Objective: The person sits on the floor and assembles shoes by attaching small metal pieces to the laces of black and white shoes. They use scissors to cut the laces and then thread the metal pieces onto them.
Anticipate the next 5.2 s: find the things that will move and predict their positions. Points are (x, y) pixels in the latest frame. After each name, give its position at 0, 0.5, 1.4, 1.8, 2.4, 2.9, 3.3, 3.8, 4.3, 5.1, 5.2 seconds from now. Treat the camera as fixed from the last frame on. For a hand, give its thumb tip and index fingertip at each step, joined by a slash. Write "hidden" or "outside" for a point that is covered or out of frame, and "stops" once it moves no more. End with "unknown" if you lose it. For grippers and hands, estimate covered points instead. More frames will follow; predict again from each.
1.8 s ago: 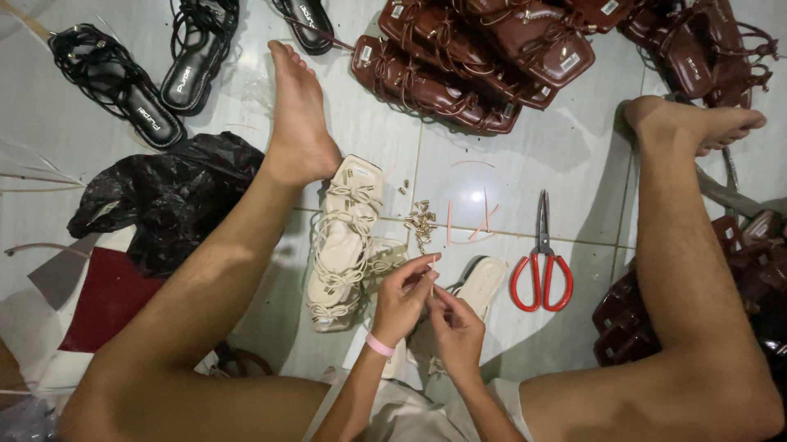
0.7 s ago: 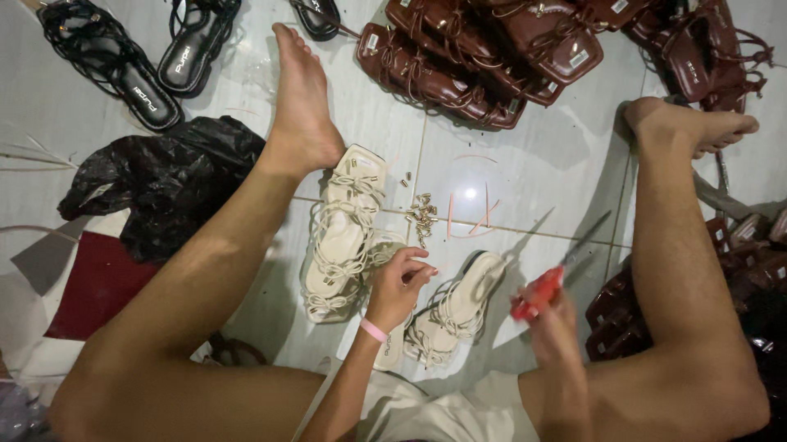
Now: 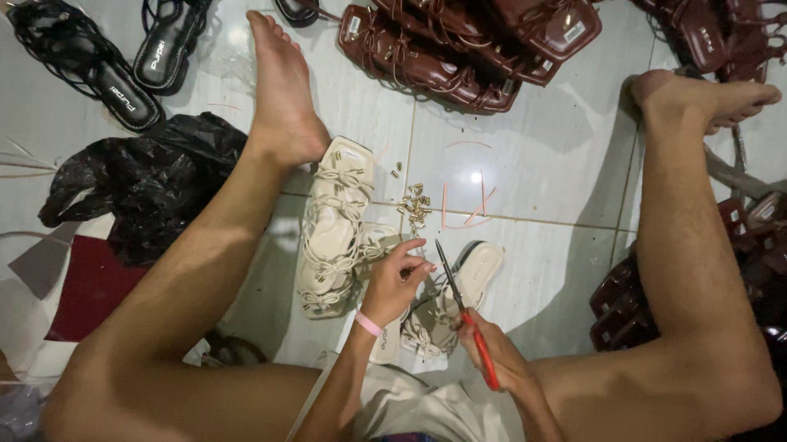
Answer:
red-handled scissors: (469, 319) (466, 316) (470, 312) (464, 316) (460, 315) (460, 315) (461, 313) (468, 315) (458, 315) (473, 304) (486, 295)
thin orange threading strip: (433, 263) (434, 264) (430, 261) (434, 263) (434, 264) (433, 265) (433, 263) (428, 255) (430, 259) (438, 281) (443, 294)
left hand: (429, 267)/(424, 244) (427, 269)/(426, 246) (427, 262)/(420, 239) (429, 265)/(423, 243) (427, 266)/(422, 244) (427, 269)/(424, 247) (430, 265)/(424, 246) (427, 260)/(420, 240) (428, 264)/(421, 243) (436, 282)/(425, 241) (438, 294)/(432, 249)
right hand: (465, 319)/(456, 329) (460, 321)/(457, 328) (466, 311)/(455, 324) (455, 321)/(449, 324) (449, 325)/(449, 323) (449, 324)/(452, 329) (449, 320)/(450, 323) (457, 316)/(450, 328) (449, 325)/(452, 329) (450, 309)/(459, 315) (453, 305)/(469, 309)

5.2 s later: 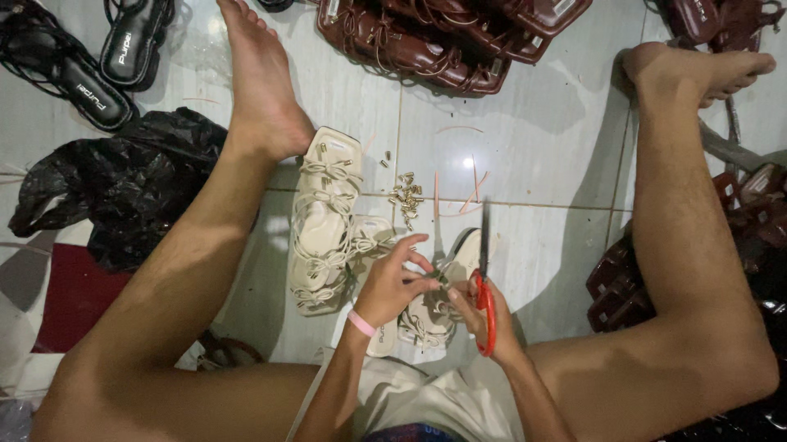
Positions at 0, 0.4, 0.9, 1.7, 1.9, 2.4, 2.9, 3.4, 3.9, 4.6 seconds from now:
red-handled scissors: (483, 282) (472, 273) (479, 264) (463, 293) (460, 294) (458, 294) (466, 298) (458, 302) stops
thin orange threading strip: (440, 284) (434, 279) (429, 276) (426, 254) (428, 254) (426, 255) (424, 251) (428, 256) (426, 255) (424, 250)
left hand: (434, 283)/(426, 238) (432, 285)/(434, 251) (427, 281)/(429, 275) (421, 260)/(426, 257) (423, 260)/(428, 258) (422, 261)/(426, 260) (423, 254)/(427, 255) (425, 259)/(430, 258) (425, 256)/(429, 258) (421, 252)/(424, 254)
right hand: (451, 293)/(466, 296) (441, 287)/(457, 281) (450, 276)/(465, 273) (458, 293)/(447, 305) (452, 295)/(445, 302) (451, 298)/(451, 308) (464, 295)/(445, 306) (450, 306)/(451, 314) (447, 309)/(447, 315) (453, 305)/(447, 313)

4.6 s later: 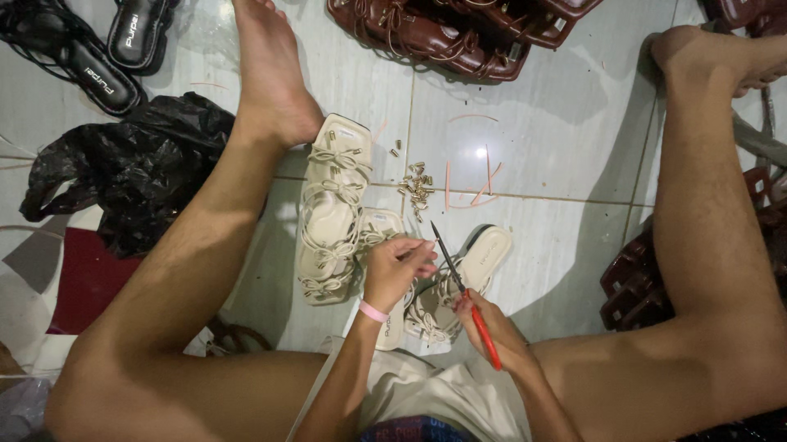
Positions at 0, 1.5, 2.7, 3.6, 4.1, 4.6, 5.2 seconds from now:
red-handled scissors: (467, 297) (467, 296) (467, 296) (532, 259) (548, 218) stops
thin orange threading strip: (433, 242) (432, 244) (434, 248) (432, 239) (370, 225) (420, 283) (430, 263)
left hand: (430, 244)/(433, 246) (428, 249)/(429, 244) (437, 253)/(429, 241) (432, 244)/(434, 235) (377, 238)/(370, 221) (411, 289)/(402, 273) (423, 267)/(413, 255)
right hand: (461, 299)/(455, 306) (460, 304)/(453, 303) (461, 307)/(458, 310) (520, 257)/(513, 268) (534, 226)/(558, 224) (433, 292)/(430, 280) (442, 263)/(440, 258)

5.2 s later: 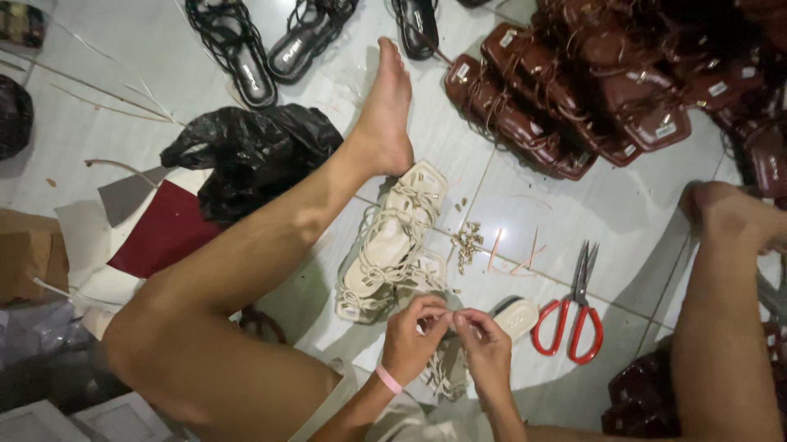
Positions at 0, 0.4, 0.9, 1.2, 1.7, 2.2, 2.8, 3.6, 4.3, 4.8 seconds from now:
cream lace-up sandal: (416, 309) (411, 309) (424, 312) (427, 315) (429, 321) stops
thin orange threading strip: (451, 314) (509, 302) (455, 279) (453, 282) (448, 284) (449, 285) (451, 287) (476, 282) (481, 268) (466, 292)
left hand: (447, 315)/(441, 300) (430, 287)/(416, 265) (446, 290)/(446, 282) (449, 292)/(450, 284) (449, 291)/(445, 282) (447, 289)/(446, 279) (448, 290)/(448, 281) (453, 297)/(451, 293) (456, 298)/(455, 292) (461, 301)/(459, 293)
right hand: (461, 319)/(458, 313) (513, 303)/(508, 298) (461, 282)/(458, 279) (457, 284)/(453, 280) (452, 282)/(447, 280) (455, 290)/(451, 284) (456, 297)/(452, 286) (476, 296)/(474, 282) (477, 274)/(481, 265) (473, 301)/(471, 290)

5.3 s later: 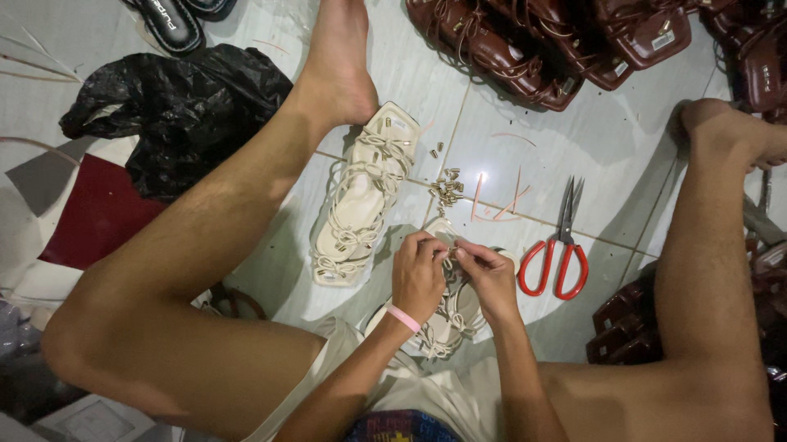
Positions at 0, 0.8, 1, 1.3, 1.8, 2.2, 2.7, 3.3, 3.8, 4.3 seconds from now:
right hand: (458, 251)/(456, 240) (458, 246)/(455, 242) (460, 250)/(457, 241) (456, 247)/(454, 240) (456, 250)/(456, 244) (457, 253)/(456, 245) (445, 267)/(451, 255) (441, 265)/(446, 255) (434, 262)/(438, 254) (435, 260)/(440, 254)

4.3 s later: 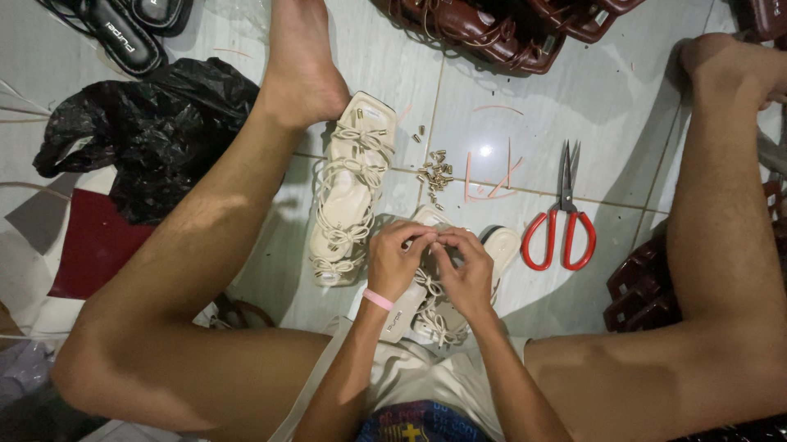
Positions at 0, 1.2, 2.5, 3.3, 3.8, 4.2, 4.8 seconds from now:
thin orange threading strip: (437, 233) (433, 235) (434, 230) (503, 184) hidden hidden hidden
left hand: (430, 236)/(429, 231) (428, 235)/(426, 226) (427, 234)/(432, 217) (427, 230)/(422, 211) (449, 251)/(446, 235) (439, 254)/(441, 242) (439, 256)/(444, 239)
right hand: (436, 246)/(440, 239) (432, 241)/(432, 233) (435, 252)/(441, 232) (497, 194)/(504, 182) (498, 189)/(502, 184) (469, 244)/(473, 219) (463, 245)/(459, 206)

